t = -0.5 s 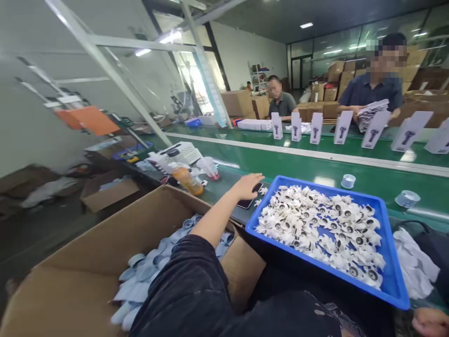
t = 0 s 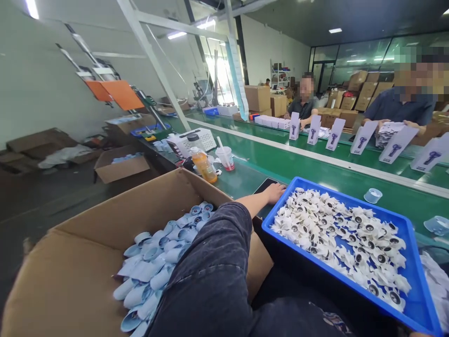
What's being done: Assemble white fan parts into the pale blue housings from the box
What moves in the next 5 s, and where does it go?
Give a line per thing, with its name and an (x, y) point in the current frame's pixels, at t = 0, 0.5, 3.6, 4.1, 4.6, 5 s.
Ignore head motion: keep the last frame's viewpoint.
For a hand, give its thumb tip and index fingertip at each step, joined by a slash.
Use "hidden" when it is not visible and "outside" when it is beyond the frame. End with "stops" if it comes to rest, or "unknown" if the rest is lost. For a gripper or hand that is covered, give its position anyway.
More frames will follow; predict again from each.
pale blue housing: hidden hidden hidden hidden (298, 251) (410, 328)
left hand: (285, 200)/(287, 193) (286, 179)/(290, 173) unknown

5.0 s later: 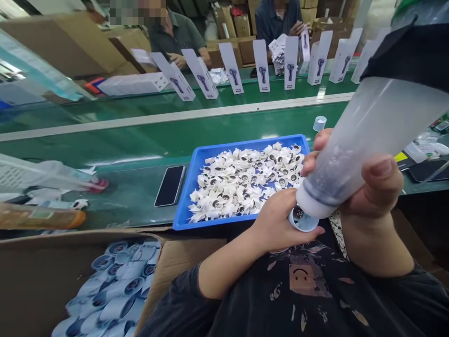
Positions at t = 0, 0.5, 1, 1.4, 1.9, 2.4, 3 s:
pale blue housing: (303, 218) (302, 213) (224, 194) (232, 192) (230, 196) (274, 206) (272, 213)
translucent dispenser bottle with green cap: (372, 126) (370, 147) (367, 124) stops
white plastic fan: hidden hidden hidden hidden (276, 176) (278, 201) (273, 211)
left hand: (324, 229)/(311, 210) (316, 230)/(308, 197) (243, 195)/(231, 181) (248, 193)/(238, 179) (251, 197)/(235, 180) (285, 208)/(279, 192) (278, 210)/(277, 196)
right hand: (362, 158)/(332, 143) (378, 157)/(338, 138) unknown

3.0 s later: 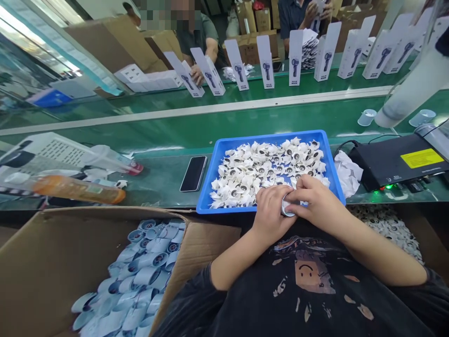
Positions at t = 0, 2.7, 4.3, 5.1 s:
pale blue housing: (288, 206) (288, 127) stops
pale blue housing: hidden (210, 207) (241, 179) (233, 182)
translucent dispenser bottle with green cap: (414, 86) (416, 140) (401, 148) (401, 148)
left hand: (294, 204)/(293, 190) (211, 213)/(203, 194) (253, 183)/(245, 170) (252, 187)/(241, 172)
right hand: (285, 205)/(282, 200) (418, 156)/(391, 134) unknown

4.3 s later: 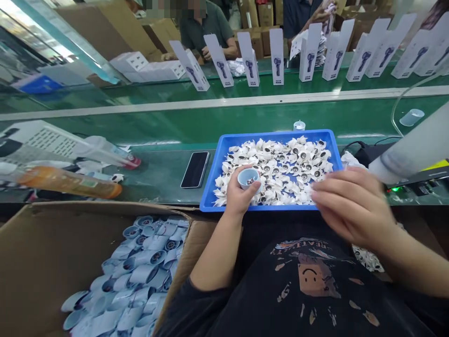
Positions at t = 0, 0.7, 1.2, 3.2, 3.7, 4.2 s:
pale blue housing: (248, 178) (235, 181) (273, 210) (269, 120) stops
translucent dispenser bottle with green cap: (414, 152) (414, 152) (414, 152) (419, 120) (430, 138) (400, 155)
white plastic fan: hidden (294, 179) (296, 202) hidden hidden hidden
left hand: (260, 181)/(250, 168) (259, 186)/(247, 170) (298, 217)/(292, 191) unknown

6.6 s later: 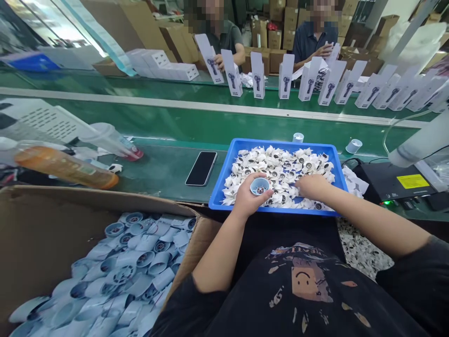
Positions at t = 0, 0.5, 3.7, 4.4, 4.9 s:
pale blue housing: (260, 187) hidden (291, 135) stops
pale blue housing: hidden hidden (219, 219) (330, 216) (300, 204)
translucent dispenser bottle with green cap: (422, 142) (422, 142) (400, 157) (417, 149) (403, 168)
right hand: (296, 193)/(299, 188) (293, 190)/(289, 187) (406, 161)/(401, 148) outside/(395, 154) (445, 158)/(398, 151)

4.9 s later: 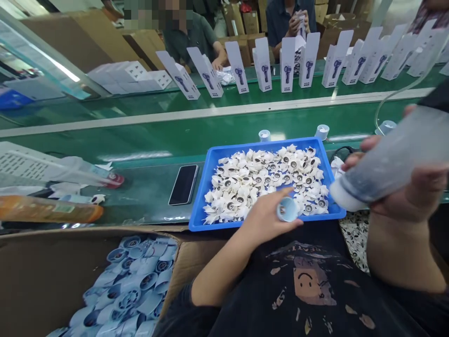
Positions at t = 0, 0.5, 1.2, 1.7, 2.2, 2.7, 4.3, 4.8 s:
pale blue housing: (287, 210) (250, 197) (253, 190) (274, 210) (282, 215) (270, 184) (243, 139) (243, 139)
translucent dispenser bottle with green cap: (396, 157) (411, 121) stops
white plastic fan: hidden hidden hidden (297, 202) (281, 212) (271, 182) hidden hidden
left hand: (299, 224)/(294, 190) (259, 199)/(248, 185) (259, 196)/(248, 182) (281, 219)/(279, 195) (285, 216)/(288, 202) (276, 192)/(271, 167) unknown
right hand: (440, 157)/(382, 144) (287, 181)/(285, 171) (264, 160)/(269, 152) (301, 202)/(298, 203) (281, 216)/(280, 215) (315, 221)/(308, 227) unknown

